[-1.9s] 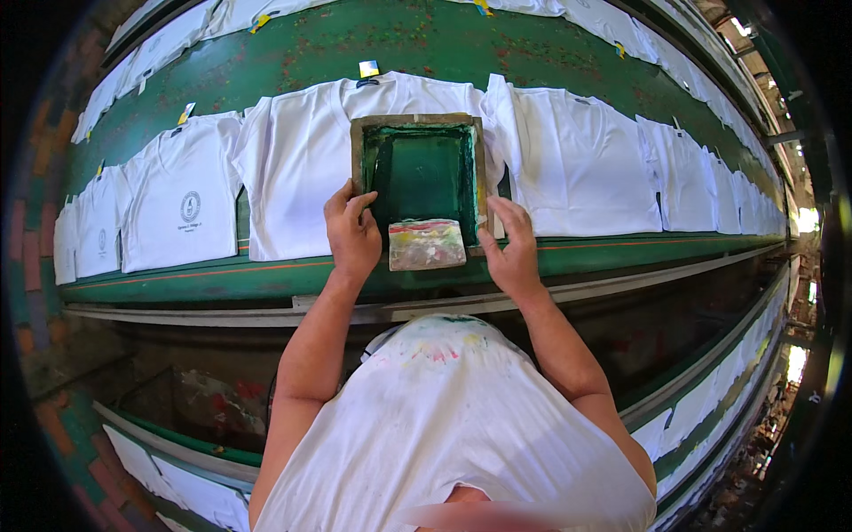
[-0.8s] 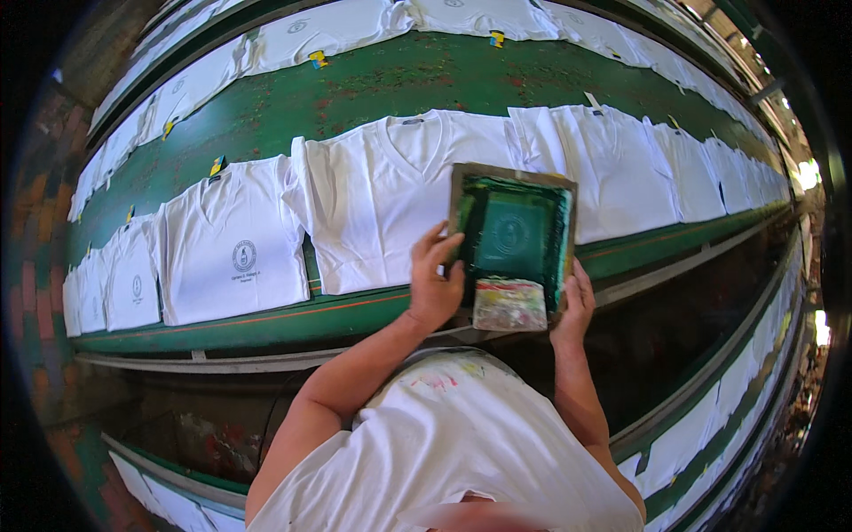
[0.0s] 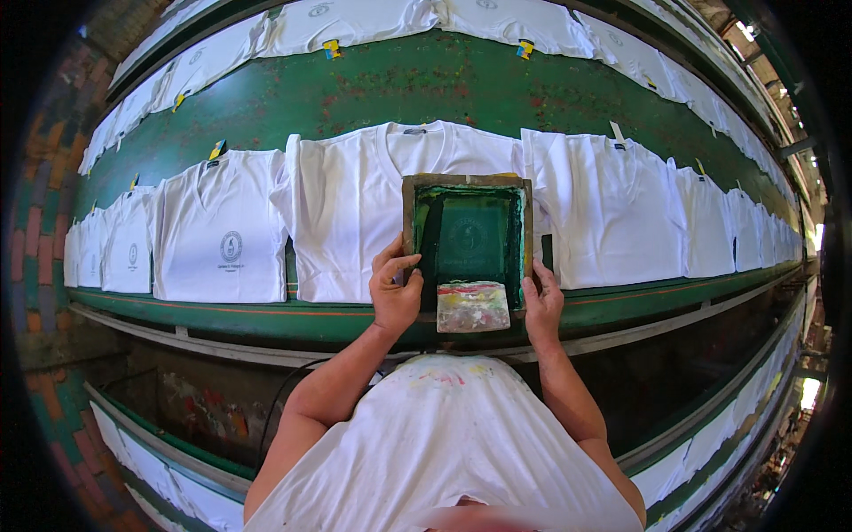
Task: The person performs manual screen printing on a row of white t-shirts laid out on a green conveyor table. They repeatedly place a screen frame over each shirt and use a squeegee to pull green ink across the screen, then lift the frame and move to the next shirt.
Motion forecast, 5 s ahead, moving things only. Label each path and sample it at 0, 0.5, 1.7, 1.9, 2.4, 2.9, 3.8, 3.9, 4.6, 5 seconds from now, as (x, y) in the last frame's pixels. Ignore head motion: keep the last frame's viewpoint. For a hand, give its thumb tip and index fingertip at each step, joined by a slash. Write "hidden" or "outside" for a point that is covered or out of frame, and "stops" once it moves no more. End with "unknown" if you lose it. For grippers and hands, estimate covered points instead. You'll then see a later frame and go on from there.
paint-stained squeegee: (473, 307) (471, 307) (468, 301) (467, 300) (468, 284) (477, 244) (469, 289) (467, 279) (461, 252) (466, 291)
left hand: (416, 273)/(419, 258) (415, 273)/(414, 258) (392, 241)/(386, 208) (394, 216)/(414, 166) (404, 215)/(440, 176) (412, 208)/(446, 177) (392, 218)/(430, 186) (391, 218)/(429, 186) (399, 208)/(433, 181) (409, 203)/(435, 181)
right hand: (526, 279)/(531, 260) (526, 284)/(530, 261) (520, 288)/(523, 269) (476, 327)/(473, 303) (488, 298)/(474, 280) (501, 249)/(488, 239) (490, 296)/(473, 288) (491, 280)/(474, 273) (489, 257)/(463, 246) (491, 292)/(468, 282)

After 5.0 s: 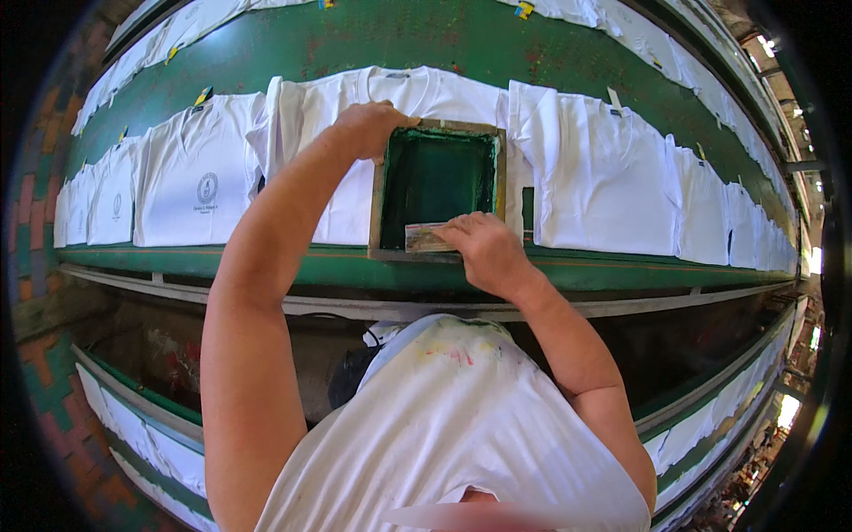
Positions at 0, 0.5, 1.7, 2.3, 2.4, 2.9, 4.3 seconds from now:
wooden screen printing frame with green mesh: (438, 189) (438, 189) (441, 188) (575, 206) (615, 223) (666, 251) (637, 208)
paint-stained squeegee: (438, 237) (444, 160) (440, 254) (555, 274) (594, 281) (653, 303) (630, 257)
left hand: (386, 146)/(415, 126) (382, 147)/(417, 125) (378, 213)/(392, 196) (511, 219)/(520, 205) (563, 230)/(574, 215) (634, 267)/(647, 254) (601, 224)/(605, 214)
right hand: (465, 240)/(440, 227) (469, 168)/(444, 152) (499, 227)/(513, 197) (607, 246)/(611, 224) (638, 260)/(641, 241) (678, 287)/(677, 274) (657, 240)/(656, 223)

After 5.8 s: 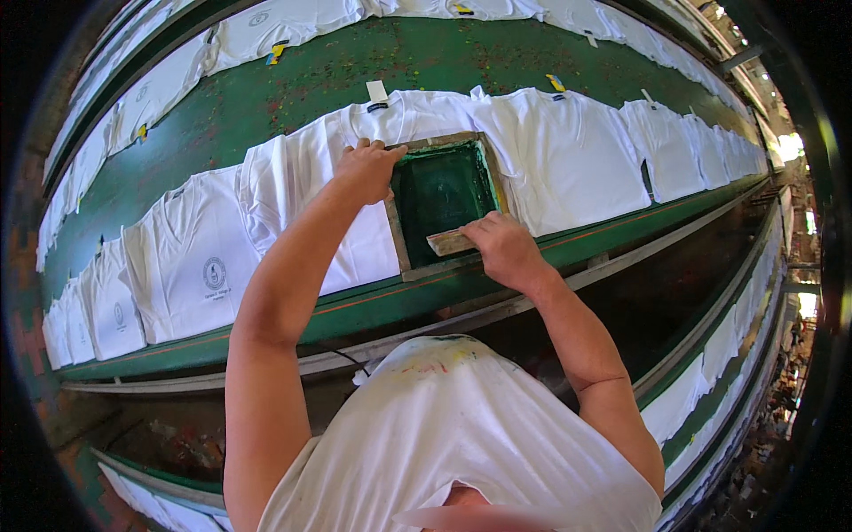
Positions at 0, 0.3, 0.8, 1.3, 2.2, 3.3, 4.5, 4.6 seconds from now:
wooden screen printing frame with green mesh: (445, 203) (445, 203) (445, 203) (445, 203) (445, 203) (445, 203) (500, 186) (542, 185)
paint-stained squeegee: (458, 239) (483, 189) (466, 176) (452, 241) (457, 241) (454, 241) (509, 258) (546, 251)
left hand: (384, 191)/(401, 150) (395, 185)/(407, 153) (398, 175)/(408, 156) (381, 191)/(401, 152) (373, 199)/(395, 152) (375, 186)/(387, 149) (442, 225)/(449, 208) (486, 216)/(493, 200)
right hand: (480, 243)/(467, 228) (487, 206)/(491, 189) (467, 191)/(470, 174) (468, 247)/(452, 237) (473, 245)/(453, 238) (476, 245)/(450, 236) (550, 209)/(545, 187) (583, 207)/(578, 187)

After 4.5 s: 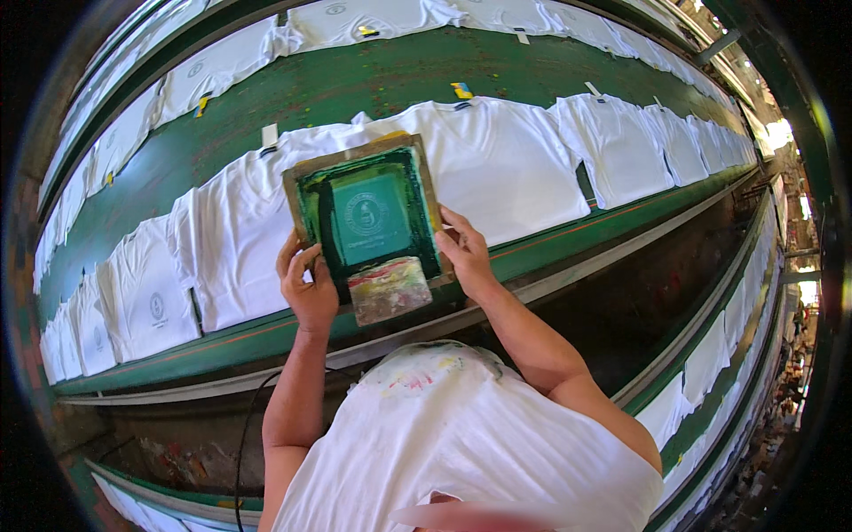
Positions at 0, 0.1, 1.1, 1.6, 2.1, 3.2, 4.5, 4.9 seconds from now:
wooden screen printing frame with green mesh: (366, 218) (419, 209) (526, 188) (520, 189) (518, 187) (528, 185) stops
paint-stained squeegee: (390, 291) (436, 281) (541, 241) (539, 241) (535, 240) (539, 212) (517, 157) (528, 198)
left hand: (319, 262)/(320, 245) (364, 249)/(366, 232) (489, 222)/(494, 207) (485, 222)/(487, 211) (481, 218)/(484, 211) (472, 180)/(482, 141) (456, 186)/(472, 142) (459, 188)/(473, 143)
right hand: (436, 234)/(438, 210) (483, 227)/(483, 205) (565, 210)/(564, 190) (560, 214)/(562, 191) (557, 210)/(559, 188) (557, 210)/(543, 205) (534, 159)/(516, 153) (546, 201)/(528, 195)

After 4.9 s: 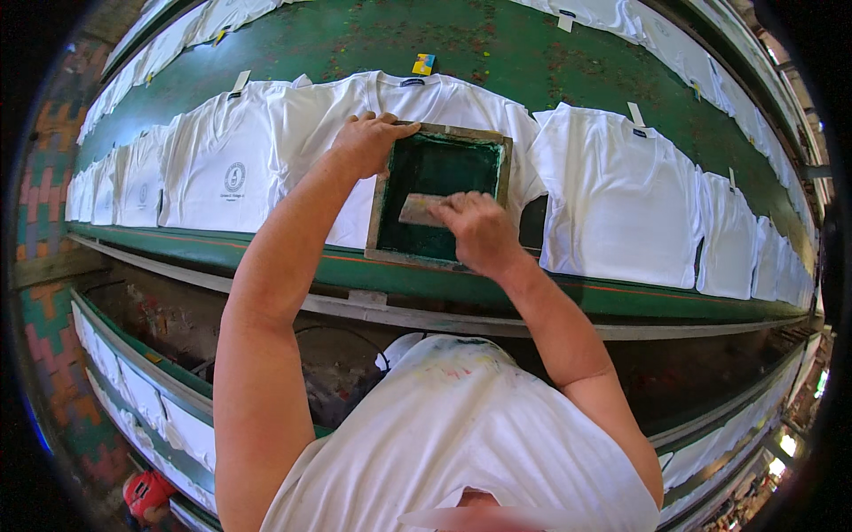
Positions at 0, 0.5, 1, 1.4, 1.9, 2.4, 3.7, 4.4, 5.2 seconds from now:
wooden screen printing frame with green mesh: (438, 194) (438, 194) (438, 194) (438, 194) (447, 193) (553, 211) (663, 238) (659, 235) (670, 242)
paint-stained squeegee: (433, 211) (446, 178) (435, 224) (432, 252) (437, 260) (538, 282) (650, 287) stops
left hand: (379, 172)/(417, 127) (386, 168)/(423, 125) (389, 170)/(422, 123) (393, 186)/(390, 157) (385, 210)/(396, 194) (482, 218)/(489, 206) (620, 246)/(625, 241) (614, 244)/(617, 245) (611, 242)/(609, 220)
right hand: (460, 224)/(435, 208) (475, 182)/(451, 169) (465, 232)/(438, 217) (444, 276)/(434, 248) (505, 225)/(518, 200) (594, 254)/(604, 227) (673, 269)/(680, 251) (672, 269)/(674, 250) (678, 280)/(686, 262)

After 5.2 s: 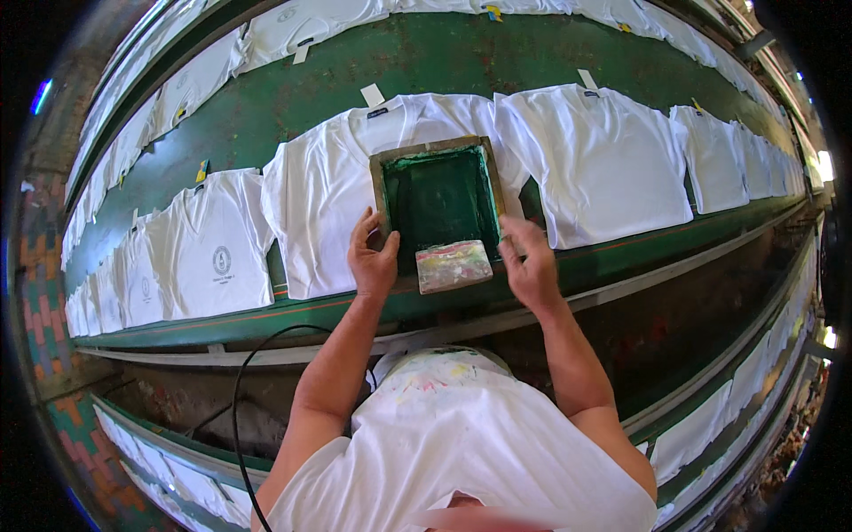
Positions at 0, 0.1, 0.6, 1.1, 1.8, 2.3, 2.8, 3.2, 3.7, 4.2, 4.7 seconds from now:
paint-stained squeegee: (453, 267) (453, 265) (453, 244) (436, 162) (451, 250) (441, 190) (450, 253) (439, 162) (448, 247) (453, 258) (456, 270)
left hand: (393, 236)/(380, 215) (382, 221)/(370, 189) (387, 196)/(406, 144) (377, 195)/(397, 149) (375, 198)/(395, 150) (379, 199)/(398, 149) (378, 199)/(398, 147) (379, 198)/(397, 148) (378, 186)/(389, 148) (393, 222)/(387, 198) (391, 238)/(391, 217)
right hand: (505, 242)/(505, 215) (481, 278)/(474, 253) (479, 250)/(459, 238) (459, 163)/(437, 156) (477, 243)/(453, 238) (466, 188)/(439, 183) (476, 252)/(452, 246) (463, 164)/(437, 157) (474, 250)/(447, 241) (478, 249)/(478, 218) (504, 225)/(505, 198)

